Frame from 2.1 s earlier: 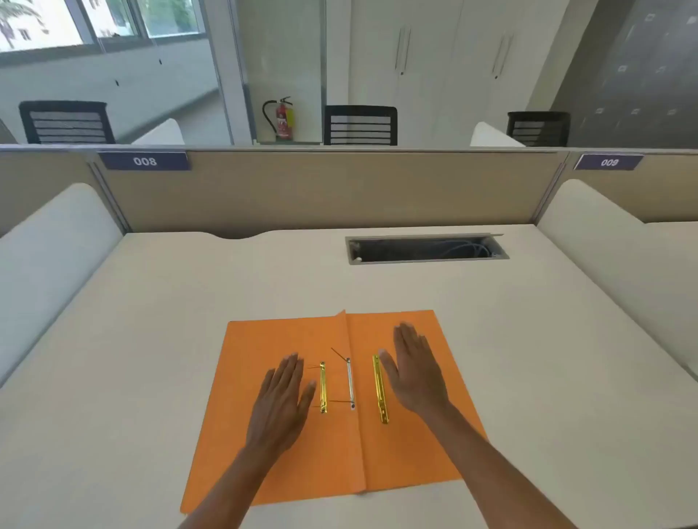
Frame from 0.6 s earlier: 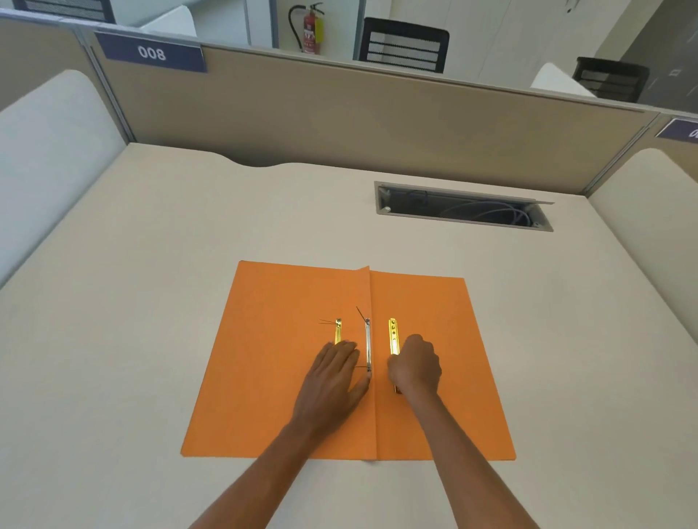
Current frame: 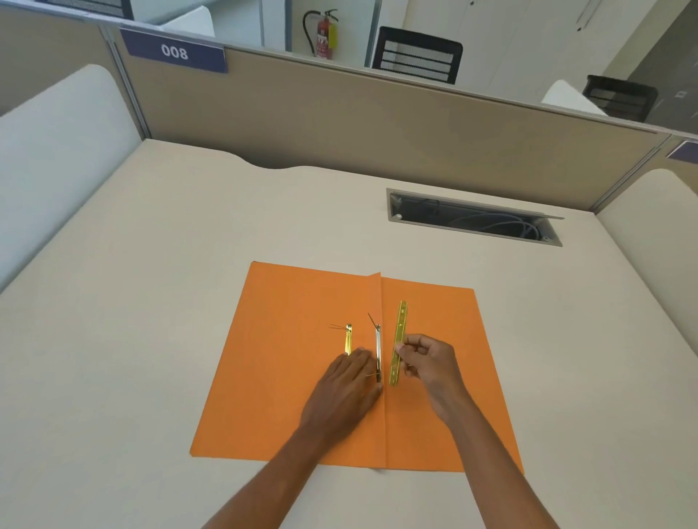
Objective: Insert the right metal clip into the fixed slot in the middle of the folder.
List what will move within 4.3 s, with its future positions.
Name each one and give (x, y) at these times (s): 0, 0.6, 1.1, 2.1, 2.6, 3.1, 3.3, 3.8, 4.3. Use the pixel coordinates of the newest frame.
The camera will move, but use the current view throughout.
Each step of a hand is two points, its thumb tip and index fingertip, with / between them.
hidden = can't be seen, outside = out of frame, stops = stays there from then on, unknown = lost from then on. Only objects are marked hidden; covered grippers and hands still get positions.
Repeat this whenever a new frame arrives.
long gold metal clip bar: (399, 342) (372, 334) (373, 339) (381, 344) stops
left hand: (380, 383)/(378, 361) (375, 380)/(378, 362) (374, 380)/(377, 362) (378, 373)/(380, 367) stops
right hand: (394, 347)/(394, 346) (374, 329)/(369, 336) (374, 336)/(370, 341) (377, 341)/(379, 348) stops

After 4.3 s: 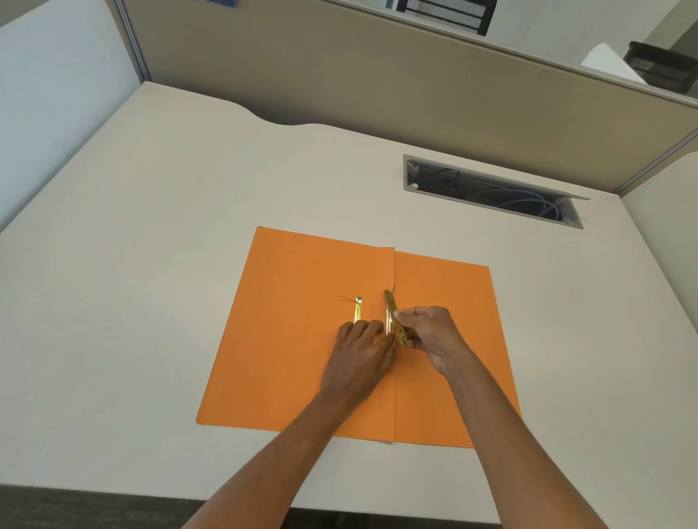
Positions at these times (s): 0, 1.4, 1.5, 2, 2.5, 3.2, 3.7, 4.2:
left hand: (389, 344)/(387, 341) (388, 344)/(391, 342) (388, 343)/(390, 342) (390, 347)/(389, 351) (387, 341)/(384, 351) (387, 343)/(390, 347) (324, 328)/(332, 304) (317, 319)/(308, 288)
right hand: (392, 314)/(391, 320) (394, 314)/(393, 324) (394, 315)/(393, 324) (394, 317)/(393, 326) (397, 317)/(395, 323) (390, 318)/(390, 325) (390, 323)/(389, 331) (389, 324)/(393, 334)

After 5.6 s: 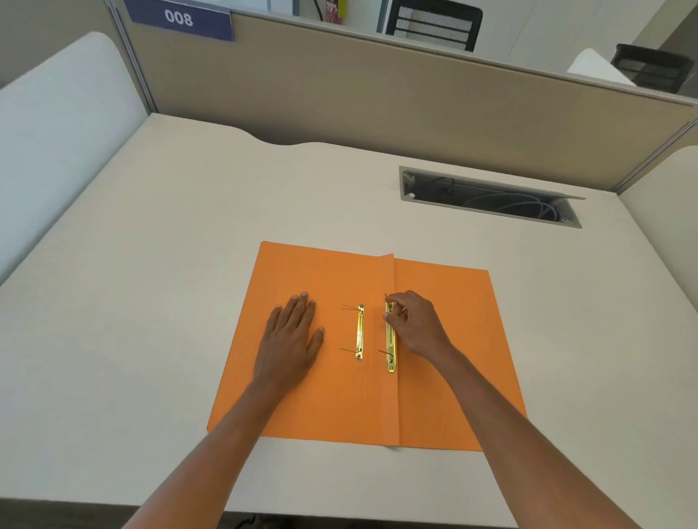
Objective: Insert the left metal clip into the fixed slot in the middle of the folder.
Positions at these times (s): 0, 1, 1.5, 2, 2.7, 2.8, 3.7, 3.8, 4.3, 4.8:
left hand: (319, 329)/(310, 299) (392, 372)/(392, 332) (390, 372)/(393, 333) (390, 369)/(393, 333) (389, 368)/(392, 335) (389, 368)/(392, 336) (389, 367)/(397, 336) (389, 366)/(396, 334) (390, 366)/(394, 336) (386, 362)/(394, 333)
right hand: (385, 315)/(385, 301) (393, 311)/(392, 313) (394, 303)/(397, 307) (392, 301)/(397, 305) (385, 304)/(390, 302) (385, 304)/(391, 302) (382, 345)/(387, 352) (387, 349)/(390, 357) (397, 360)/(391, 368) (388, 366)/(387, 368)

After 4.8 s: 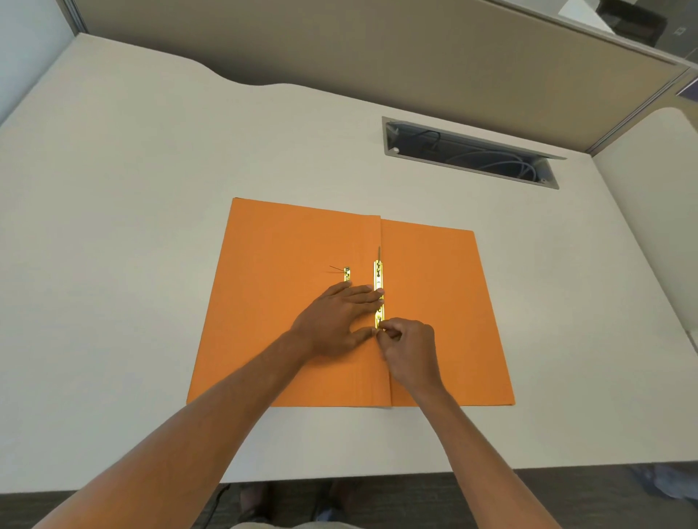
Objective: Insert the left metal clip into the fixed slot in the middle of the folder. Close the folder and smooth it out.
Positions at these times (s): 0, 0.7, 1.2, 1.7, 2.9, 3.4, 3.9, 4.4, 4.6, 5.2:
orange paper file folder: (354, 302) (354, 302) (354, 302) (354, 302) (354, 302) (354, 302) (354, 302) (366, 310) (376, 311) (436, 299)
left hand: (375, 325)/(383, 296) (375, 326)/(383, 297) (376, 326)/(382, 297) (376, 326)/(383, 297) (376, 328)/(384, 297) (332, 305)/(330, 276) (255, 350)/(202, 338) (208, 349)/(211, 349) (221, 325)/(240, 326) (521, 312)/(497, 273)
right hand: (378, 329)/(376, 332) (385, 330)/(379, 337) (394, 329)/(382, 333) (391, 330)/(381, 335) (391, 347)/(390, 342) (491, 356)/(517, 365) (375, 344)/(391, 310) (375, 351)/(385, 330) (387, 344)/(387, 327) unknown

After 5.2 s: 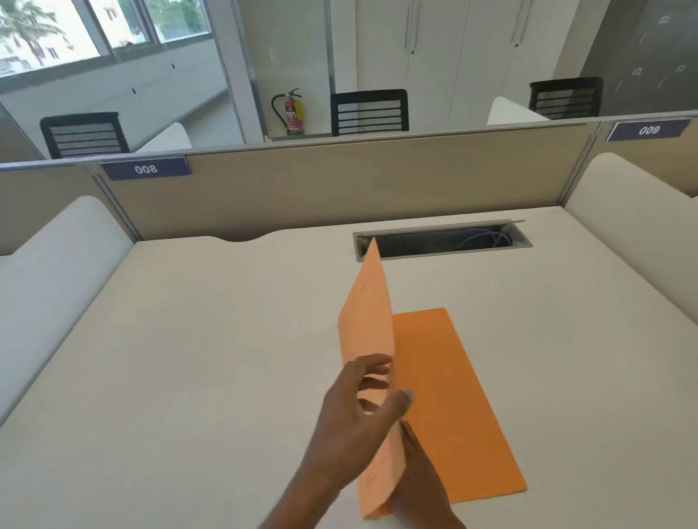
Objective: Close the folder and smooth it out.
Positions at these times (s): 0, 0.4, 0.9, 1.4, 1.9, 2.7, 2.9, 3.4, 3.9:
orange paper file folder: (398, 387) (430, 396) (417, 402) (416, 401) (395, 363) (330, 328) (313, 305) (299, 297) (298, 296)
left hand: (408, 391)/(394, 359) (434, 399)/(410, 378) (375, 407)/(352, 383) (350, 399)/(357, 401) (325, 371)/(329, 363) (253, 325)/(256, 321) (242, 297)/(244, 296) (239, 285)/(240, 288) (242, 288)/(234, 285)

